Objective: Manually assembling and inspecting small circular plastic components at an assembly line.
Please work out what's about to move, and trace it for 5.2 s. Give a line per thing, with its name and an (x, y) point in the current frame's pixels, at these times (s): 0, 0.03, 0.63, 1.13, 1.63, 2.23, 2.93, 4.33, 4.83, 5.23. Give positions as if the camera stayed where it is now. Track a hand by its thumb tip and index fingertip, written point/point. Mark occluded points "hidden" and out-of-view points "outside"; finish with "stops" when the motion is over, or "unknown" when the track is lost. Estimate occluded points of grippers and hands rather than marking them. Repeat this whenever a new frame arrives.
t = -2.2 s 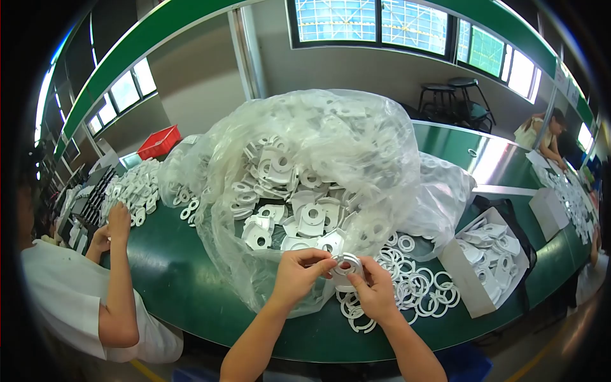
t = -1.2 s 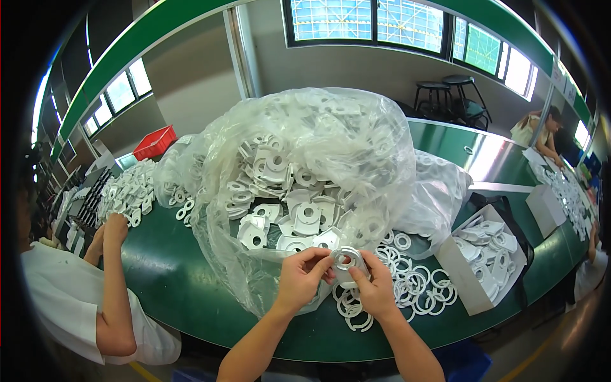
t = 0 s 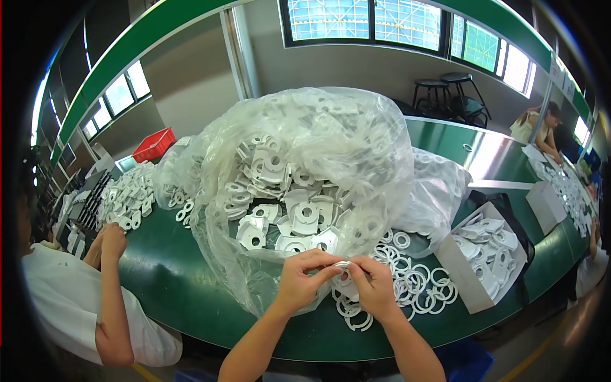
white plastic plate with round hole: (305, 217) (305, 217) (305, 217) (305, 217) (305, 217) (305, 217) (305, 217) (307, 217) (339, 270) (332, 263)
small white plastic ring: (401, 240) (401, 240) (401, 240) (401, 240) (401, 240) (401, 240) (401, 240) (401, 240) (408, 236) (350, 253)
left hand: (336, 266)/(340, 256) (336, 268)/(340, 258) (338, 271)/(342, 263) (331, 259)/(334, 249) (329, 263)/(333, 246) (347, 270)/(348, 256) (329, 258)/(338, 251) (304, 228)/(306, 218) (342, 272)/(348, 258) (336, 263)/(339, 249)
right hand: (349, 267)/(345, 267) (349, 267)/(345, 267) (351, 268)/(350, 269) (349, 269)/(342, 264) (351, 269)/(343, 260) (352, 269)/(350, 255) (354, 265)/(349, 259) (414, 249)/(414, 243) (406, 248)/(410, 243) (356, 254)/(348, 252)

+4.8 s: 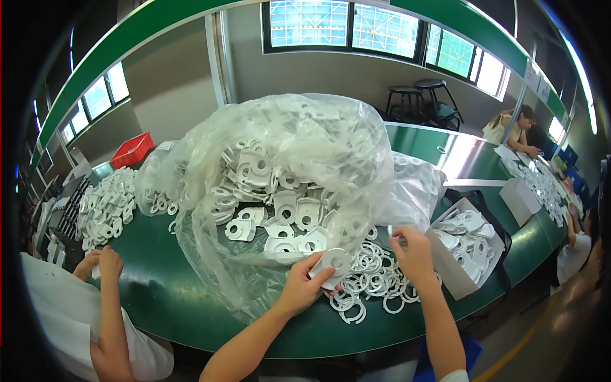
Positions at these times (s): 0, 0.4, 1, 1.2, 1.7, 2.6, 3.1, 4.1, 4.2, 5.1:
white plastic plate with round hole: (331, 266) (324, 260) (337, 248) (355, 244) (362, 248) (324, 287) (325, 295) (338, 268) stops
small white plastic ring: (390, 232) (338, 251) (339, 243) (359, 234) (361, 239) (318, 280) (318, 289) (337, 260) (335, 263) (336, 266)
white C-shaped plastic clip: hidden hidden hidden hidden (325, 271) (316, 279) (316, 290) (337, 258) (334, 262) (336, 263)
left hand: (332, 269)/(336, 256) (325, 261)/(327, 248) (331, 269)/(334, 249) (335, 290)/(340, 276) (315, 274)/(315, 269) (319, 270)/(318, 263) (325, 286)/(327, 276) (330, 272)/(330, 263) (323, 267)/(326, 262) (322, 265)/(325, 257)
right hand: (389, 243)/(393, 239) (344, 251)/(336, 250) (339, 258)/(331, 252) (361, 239)/(353, 238) (369, 240)/(359, 236) (337, 297)/(319, 268) (338, 299)/(317, 273) (340, 272)/(337, 247) (338, 276)/(335, 255) (345, 259)/(335, 263)

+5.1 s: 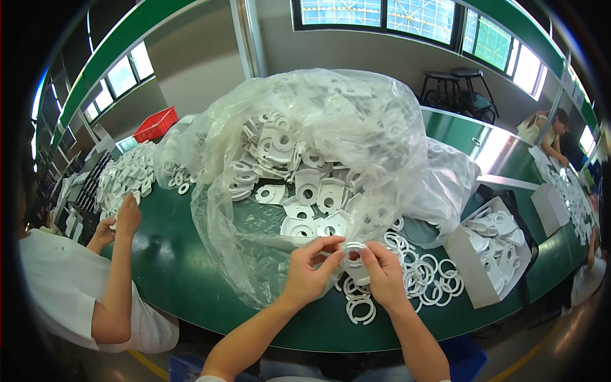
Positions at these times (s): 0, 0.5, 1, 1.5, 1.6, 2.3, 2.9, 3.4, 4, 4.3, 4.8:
white plastic plate with round hole: (355, 262) (348, 274) (351, 270) (363, 265) (363, 266) (353, 266) (349, 266) (342, 272) (352, 258) (371, 248) (504, 222)
small white plastic ring: (354, 255) (347, 271) hidden hidden hidden hidden hidden hidden hidden hidden hidden
white C-shaped plastic clip: (354, 252) (347, 265) (352, 264) (353, 263) (353, 262) (354, 261) (350, 261) (338, 266) (346, 252) (368, 243) hidden
left hand: (338, 253)/(344, 244) (340, 263)/(344, 255) (342, 265)/(346, 257) (344, 284)/(346, 279) (344, 285)/(347, 282) (343, 265)/(348, 253) (349, 267)/(349, 253) (335, 259)/(337, 250) (345, 269)/(346, 241) (328, 249)/(331, 231) (300, 237)/(295, 221)
right hand: (364, 249)/(353, 251) (353, 261)/(348, 270) (351, 271)/(350, 271) (356, 289)/(355, 277) (355, 290)/(355, 279) (356, 265)/(353, 260) (357, 259)/(351, 258) (353, 260)/(343, 257) (353, 268)/(352, 244) (377, 257)/(381, 232) (500, 229)/(511, 211)

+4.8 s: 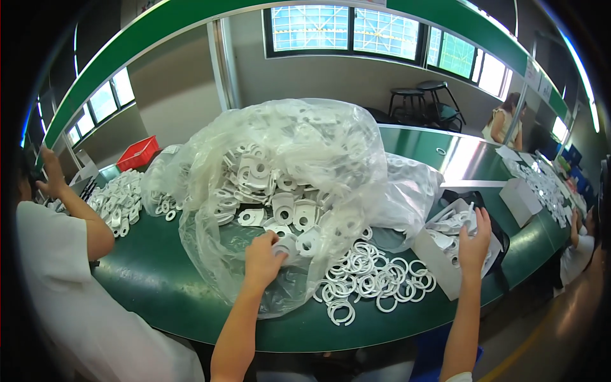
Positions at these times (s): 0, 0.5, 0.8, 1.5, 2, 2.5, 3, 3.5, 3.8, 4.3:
white plastic plate with round hole: (284, 248) (286, 252) (314, 261) (314, 258) (330, 264) (349, 250) (346, 256) (328, 265) stops
small white plastic ring: (366, 233) (372, 237) (380, 242) (310, 256) (327, 257) (348, 242) (343, 248) (325, 258) stops
white C-shaped plastic clip: hidden hidden hidden hidden hidden (337, 301) (293, 239) (315, 257) (318, 258) (323, 256)
left hand: (282, 254)/(276, 241) (275, 241)/(273, 230) (301, 252)/(305, 241) (306, 255)/(311, 245) (316, 262)/(316, 249) (338, 300)/(340, 293) (295, 249)/(295, 243) (308, 263)/(311, 250) (309, 270)/(320, 260) (311, 277)/(326, 266)
right hand: (465, 227)/(474, 210) (370, 241)/(369, 235) (381, 250)/(382, 244) (323, 264)/(323, 243) (329, 263)/(324, 248) (351, 244)/(346, 238) (350, 248)/(344, 243) (335, 271)/(323, 252) (333, 274)/(320, 250) (327, 265)/(323, 246)

